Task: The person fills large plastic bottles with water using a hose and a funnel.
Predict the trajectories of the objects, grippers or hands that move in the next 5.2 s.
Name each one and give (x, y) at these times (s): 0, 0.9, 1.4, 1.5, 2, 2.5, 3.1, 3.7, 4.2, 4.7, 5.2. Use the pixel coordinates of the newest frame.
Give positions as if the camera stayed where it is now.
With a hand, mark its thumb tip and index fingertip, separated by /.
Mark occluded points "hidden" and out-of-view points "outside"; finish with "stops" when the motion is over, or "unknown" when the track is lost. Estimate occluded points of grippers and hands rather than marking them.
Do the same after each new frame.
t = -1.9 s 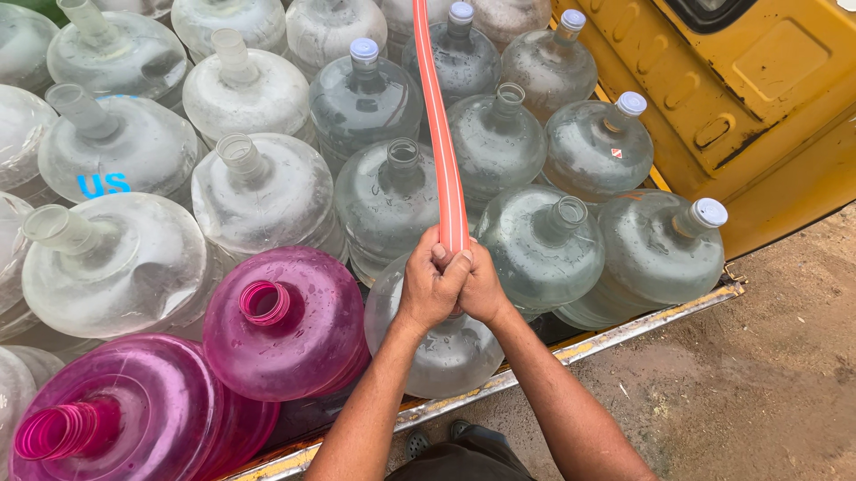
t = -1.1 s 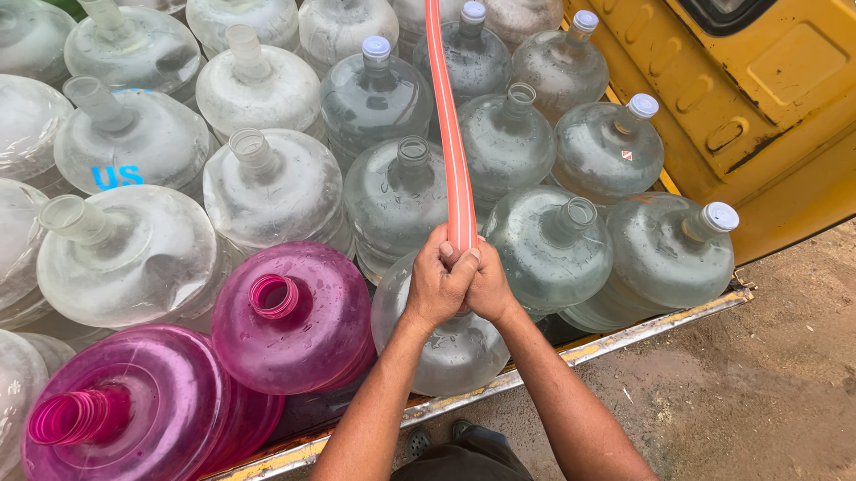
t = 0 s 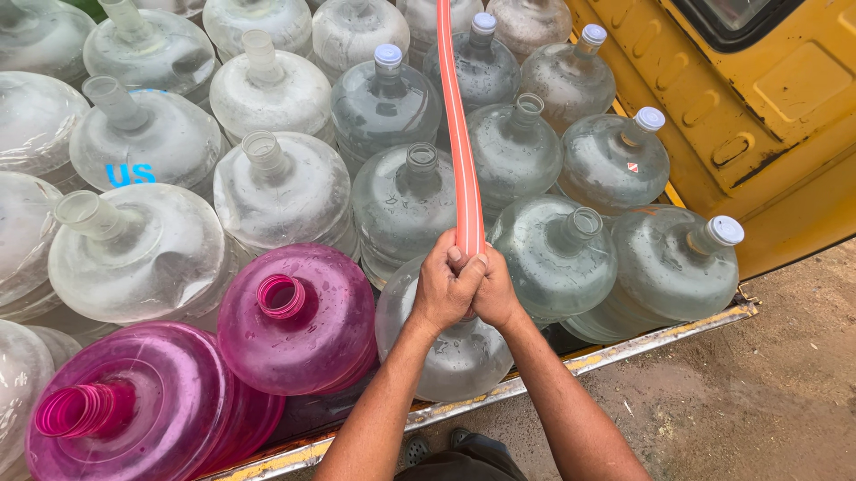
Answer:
orange hose with white stripes: (460, 140) (461, 144) (464, 145) (465, 146) (464, 147) (463, 145) (464, 159) (464, 151) (461, 131) (460, 125) (468, 137)
left hand: (480, 259)/(476, 235) (480, 260)/(477, 235) (480, 260)/(480, 234) (480, 260)/(480, 234) (479, 260)/(477, 232) (480, 262)/(477, 234) outside/(637, 364) (606, 467)/(623, 355) (487, 239)/(488, 238) (492, 257)/(484, 239) (494, 264)/(485, 246)

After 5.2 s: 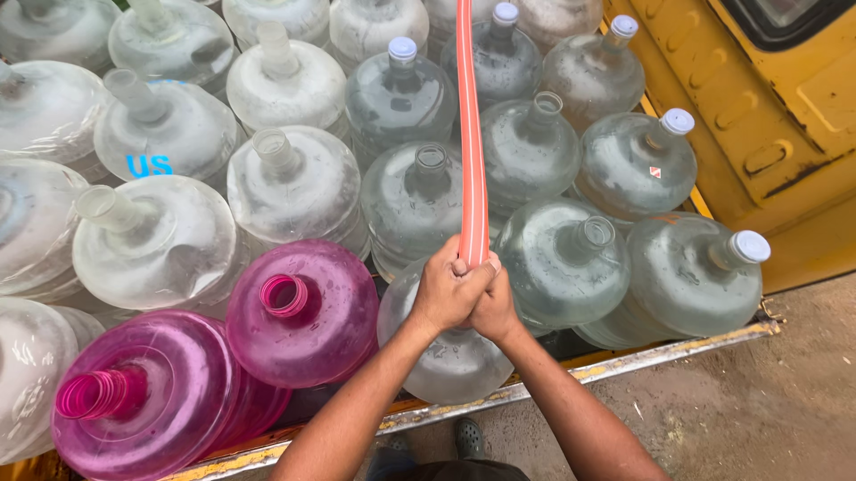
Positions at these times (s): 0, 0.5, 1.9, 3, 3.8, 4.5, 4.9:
orange hose with white stripes: (471, 143) (458, 125) (472, 135) (469, 145) stops

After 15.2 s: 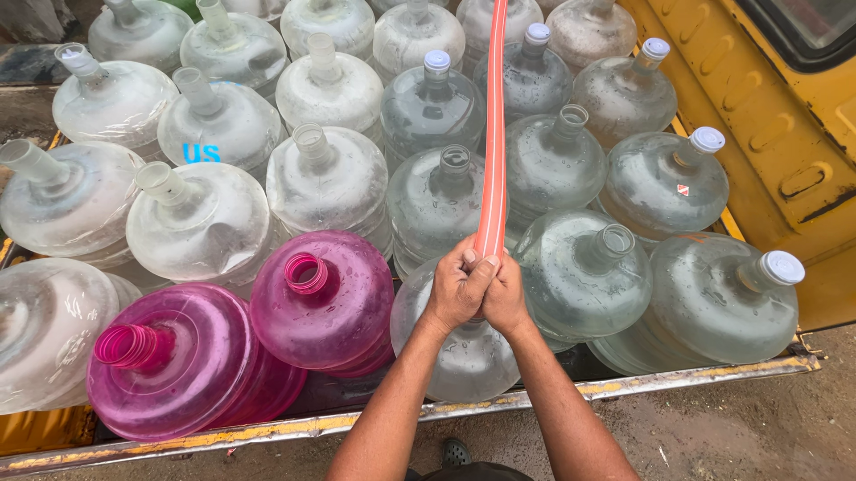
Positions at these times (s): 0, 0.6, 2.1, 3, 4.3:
orange hose with white stripes: (495, 139) (495, 139) (490, 151) (476, 146) (485, 138)

